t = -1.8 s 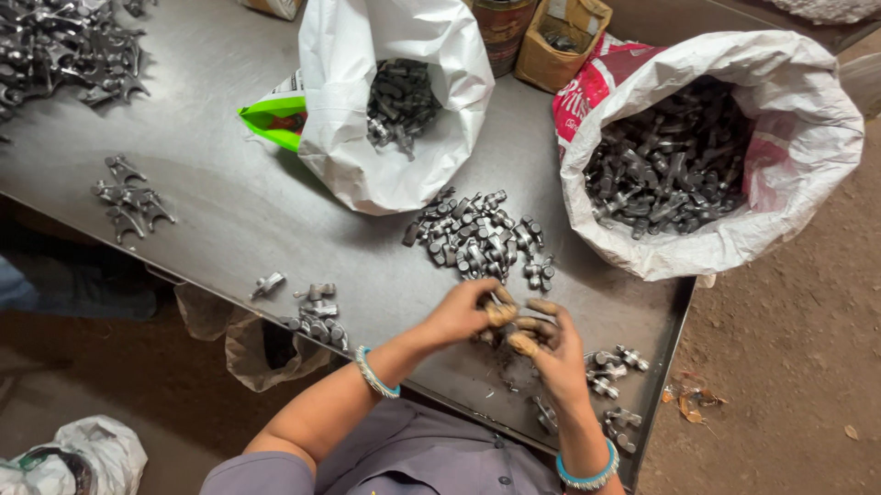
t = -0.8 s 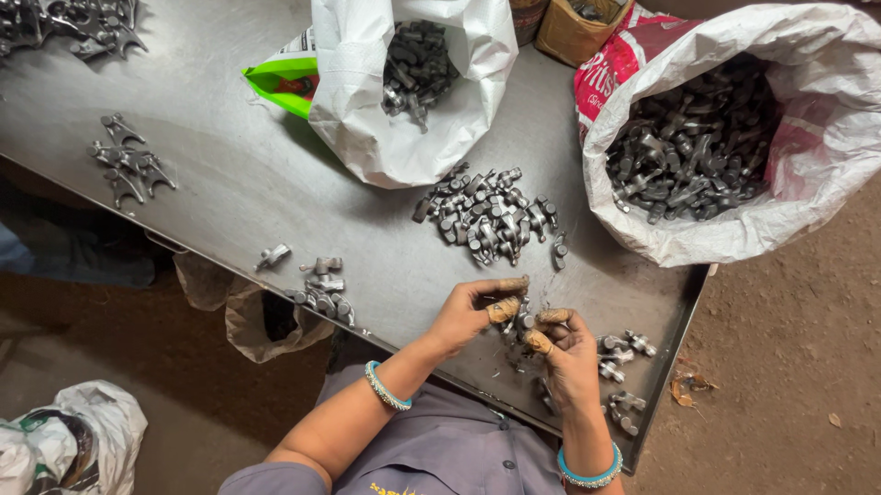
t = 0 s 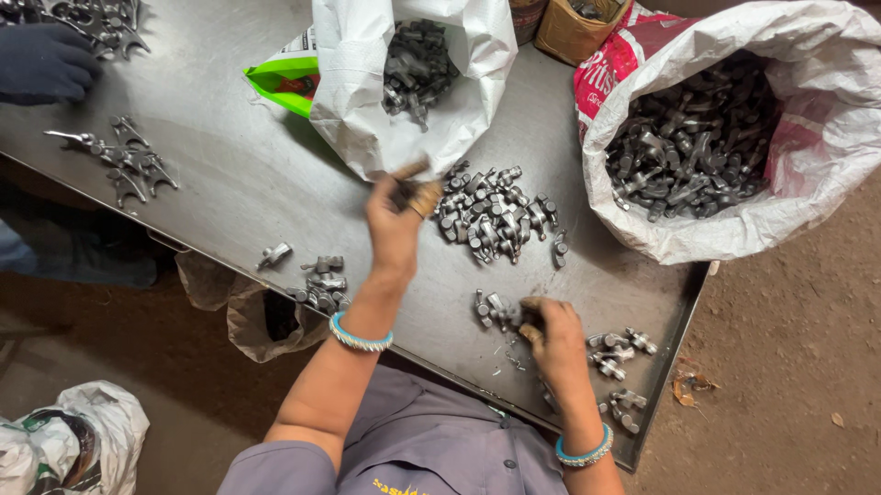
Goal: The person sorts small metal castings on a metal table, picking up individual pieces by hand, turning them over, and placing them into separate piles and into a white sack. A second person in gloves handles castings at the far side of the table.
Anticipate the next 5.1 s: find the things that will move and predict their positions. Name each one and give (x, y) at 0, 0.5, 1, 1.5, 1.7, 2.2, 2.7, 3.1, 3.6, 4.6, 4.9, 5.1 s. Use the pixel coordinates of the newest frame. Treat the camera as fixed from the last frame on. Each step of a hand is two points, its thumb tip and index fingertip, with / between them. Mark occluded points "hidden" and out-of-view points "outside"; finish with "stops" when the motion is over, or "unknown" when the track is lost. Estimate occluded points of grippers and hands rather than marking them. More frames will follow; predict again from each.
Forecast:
small metal casting: hidden hidden (501, 306) (518, 313) (533, 325) (530, 327) (518, 327) (455, 294) hidden hidden hidden hidden
small metal casting: hidden hidden (479, 305) (479, 305) (483, 289) (510, 285) (510, 285) (514, 286) (505, 306) hidden hidden hidden
small metal casting: hidden hidden hidden hidden hidden hidden hidden hidden hidden (492, 284) (530, 323) (530, 325)
left hand: (436, 190)/(427, 171) (509, 305)/(518, 286) (456, 205)/(454, 198) (478, 326)/(473, 270) (502, 315)/(491, 278) (512, 314)/(510, 312) (509, 308)/(507, 310) (468, 265)/(475, 275) (505, 291)/(501, 290) (465, 289)/(458, 252) (483, 297)/(478, 287) (505, 325)/(503, 315)
right hand: (523, 329)/(528, 301) (535, 334)/(544, 318) (502, 330)/(509, 295) (509, 328)/(525, 297) (529, 339)/(549, 305) (528, 335)/(541, 317) (534, 329)/(532, 323) (512, 306)/(529, 284) (508, 319)/(525, 289) (497, 296)/(510, 276) (548, 331)/(549, 307) (546, 332)/(545, 309)

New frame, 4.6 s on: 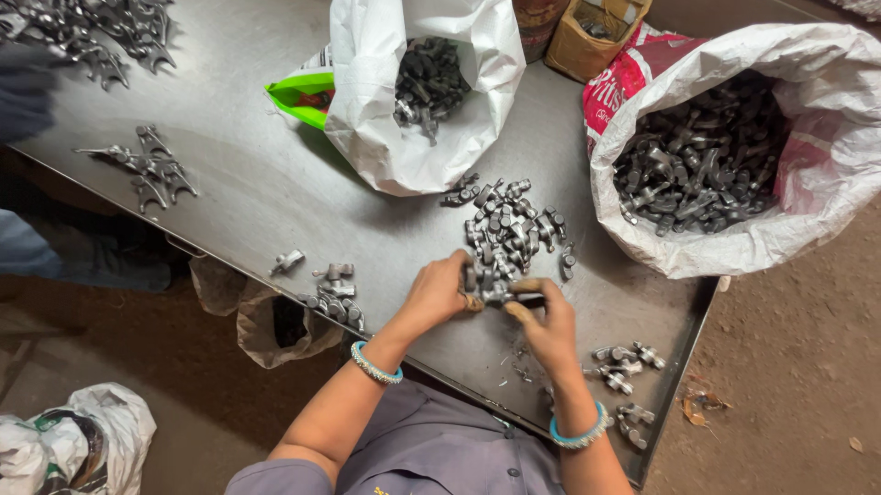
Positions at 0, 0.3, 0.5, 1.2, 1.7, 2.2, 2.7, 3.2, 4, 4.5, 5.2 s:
small metal casting: (500, 294) (538, 335) (537, 337) (521, 336) (453, 286) (470, 305) hidden hidden hidden hidden hidden
small metal casting: hidden hidden hidden hidden (502, 305) (533, 333) (533, 333) (519, 327) (482, 306) (477, 331) (466, 320)
small metal casting: hidden hidden hidden hidden hidden hidden hidden hidden (538, 335) (549, 337) (476, 301)
left hand: (473, 299)/(466, 263) (491, 307)/(486, 298) (512, 336)/(510, 325) (503, 315)/(513, 333) (479, 292)/(476, 283) (495, 323)/(500, 306) (518, 319)/(522, 322) (504, 300)/(514, 318) (505, 291)/(508, 269) (503, 307)/(509, 301) (468, 270)/(487, 288)
right hand: (505, 307)/(518, 287) (555, 343)/(557, 319) (553, 344)/(552, 321) (540, 342)/(538, 328) (500, 327)/(512, 292) (546, 346)/(554, 322) (553, 333)/(542, 325) (535, 335)/(532, 322) (549, 336)/(547, 323) (558, 341)/(542, 330) (511, 313)/(539, 296)

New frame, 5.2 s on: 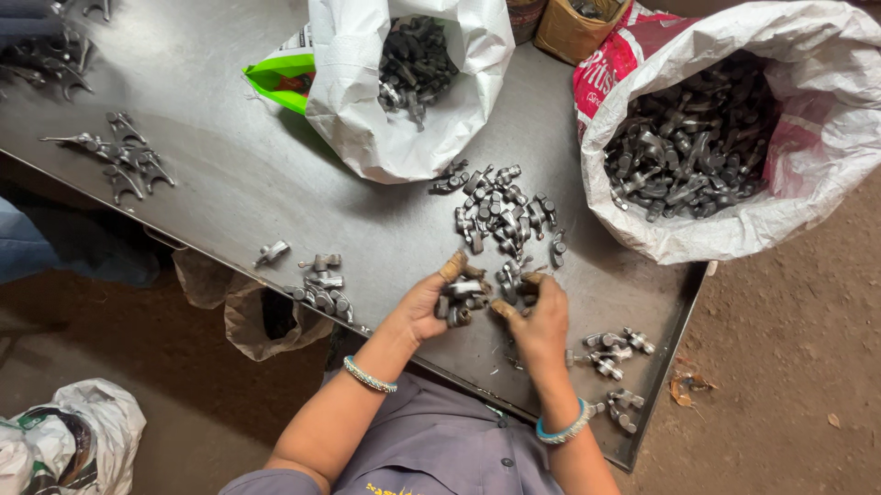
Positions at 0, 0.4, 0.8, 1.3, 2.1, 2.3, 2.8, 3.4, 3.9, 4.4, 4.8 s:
small metal casting: (465, 289) (460, 289) (531, 269) hidden hidden hidden hidden hidden hidden hidden hidden
small metal casting: (520, 289) (528, 299) (552, 311) (545, 308) (515, 289) (532, 306) (536, 317) (524, 325) (521, 324) hidden hidden
left hand: (457, 258)/(476, 276) (453, 258)/(472, 276) (534, 230)/(542, 250) (616, 265)/(603, 239) (471, 239)/(458, 168) (469, 235)/(472, 156) (482, 300)/(474, 223) (515, 304)/(515, 286) (510, 308)/(514, 298) (458, 203)/(457, 175) (487, 292)/(480, 264)
right hand: (500, 301)/(528, 283) (529, 312)/(539, 296) (564, 324)/(559, 306) (556, 323)/(569, 303) (499, 292)/(511, 282) (515, 311)/(531, 303) (550, 330)/(554, 311) (539, 340)/(554, 321) (534, 342)/(548, 324) (482, 306)/(529, 281) (525, 318)/(545, 297)

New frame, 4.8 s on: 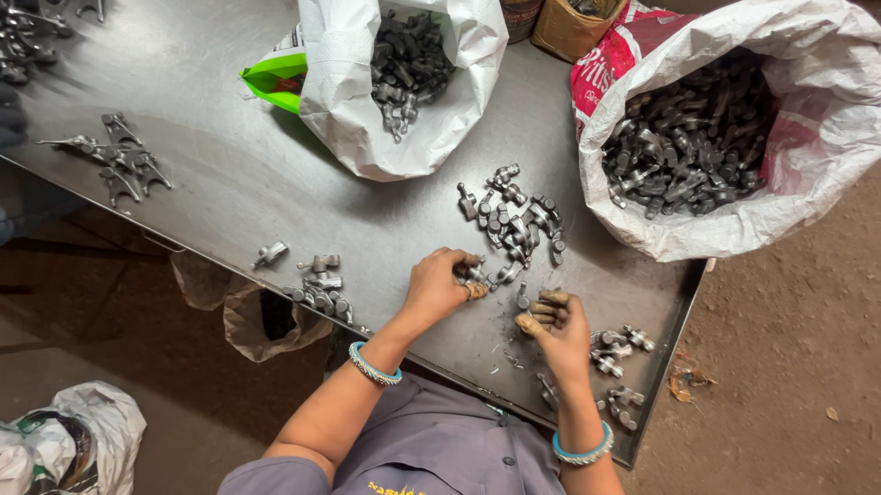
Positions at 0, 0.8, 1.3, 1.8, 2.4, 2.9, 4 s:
small metal casting: (472, 274) (437, 157) hidden hidden hidden hidden hidden
small metal casting: hidden (514, 270) (545, 312) (549, 321) (526, 317) (525, 319) (461, 282)
left hand: (484, 290)/(477, 262) (440, 187)/(438, 171) (472, 289)/(477, 264) (521, 327)/(512, 278) (510, 325)/(511, 314) (502, 308)/(503, 310) (471, 259)/(475, 269)
right hand: (522, 316)/(542, 294) (510, 281)/(512, 262) (563, 320)/(577, 300) (543, 333)/(567, 307) (524, 331)/(554, 298) (539, 325)/(555, 305) (513, 324)/(531, 307)

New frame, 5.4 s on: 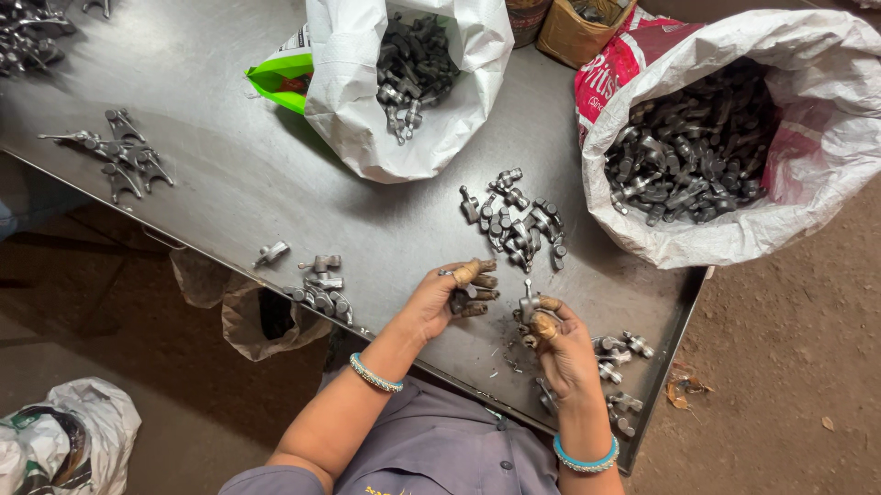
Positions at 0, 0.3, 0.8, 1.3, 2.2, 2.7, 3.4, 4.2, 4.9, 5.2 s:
small metal casting: hidden hidden hidden (533, 300) (521, 329) hidden hidden hidden hidden hidden
small metal casting: hidden hidden hidden hidden (509, 293) (507, 288) (526, 324) (507, 325) hidden hidden
small metal casting: hidden hidden hidden hidden hidden hidden (503, 274) (503, 274) (511, 314) (530, 330)
handful of metal castings: hidden (474, 314) (465, 226) (467, 275) (483, 352) (429, 238) (478, 350) (469, 339) (460, 289) (459, 298)
left hand: (474, 267)/(488, 267) (487, 281)/(504, 282) (484, 214)/(475, 187) (488, 265)/(489, 240) (507, 318)/(515, 327) (436, 209)/(447, 207) (508, 330)/(502, 330) (497, 306)/(503, 315) (496, 275)/(496, 241) (492, 286)/(491, 261)
right hand: (538, 319)/(538, 303) (538, 316)/(529, 303) (501, 239)/(517, 212) (539, 309)/(551, 292) (543, 325)/(539, 319) (495, 300)/(517, 280) (546, 324)/(542, 308) (531, 320)/(528, 315) (506, 327)/(516, 301) (535, 339)/(539, 318)

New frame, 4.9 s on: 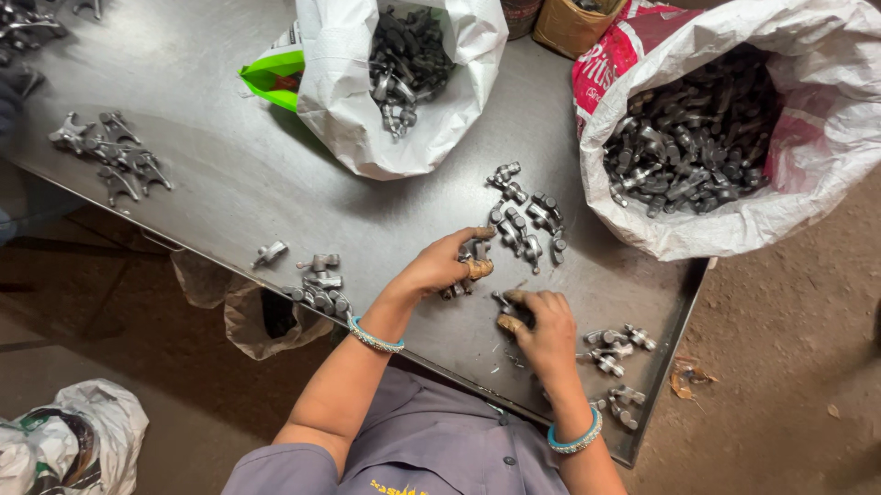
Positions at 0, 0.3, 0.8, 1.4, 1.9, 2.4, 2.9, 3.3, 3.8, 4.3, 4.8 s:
small metal casting: (475, 252) (471, 263) (483, 291) hidden hidden hidden hidden hidden hidden hidden hidden
small metal casting: (509, 307) (529, 322) (535, 323) hidden hidden hidden hidden hidden hidden hidden hidden
small metal casting: hidden hidden hidden (493, 292) (511, 300) (535, 315) hidden hidden hidden hidden hidden
handful of metal castings: (457, 283) (457, 292) (474, 319) (428, 245) (461, 292) (477, 318) (510, 279) (656, 141) hidden hidden hidden
left hand: (493, 269)/(493, 235) (490, 279)/(488, 255) (505, 306)/(509, 290) (439, 204)/(442, 208) (474, 256)/(484, 254) (494, 287)/(501, 285) (520, 242)/(522, 259) (682, 153)/(654, 111) (510, 225)/(524, 179) (512, 297)/(508, 271) (484, 297)/(479, 292)
right hand: (504, 319)/(513, 294) (533, 331)/(537, 310) (551, 329)/(536, 317) (495, 317)/(521, 294) (510, 308)/(521, 292) (547, 318)/(534, 312) (546, 269)/(555, 253) (528, 266)/(530, 246) (536, 316)/(558, 290) (536, 329)/(554, 303) (513, 316)/(528, 306)

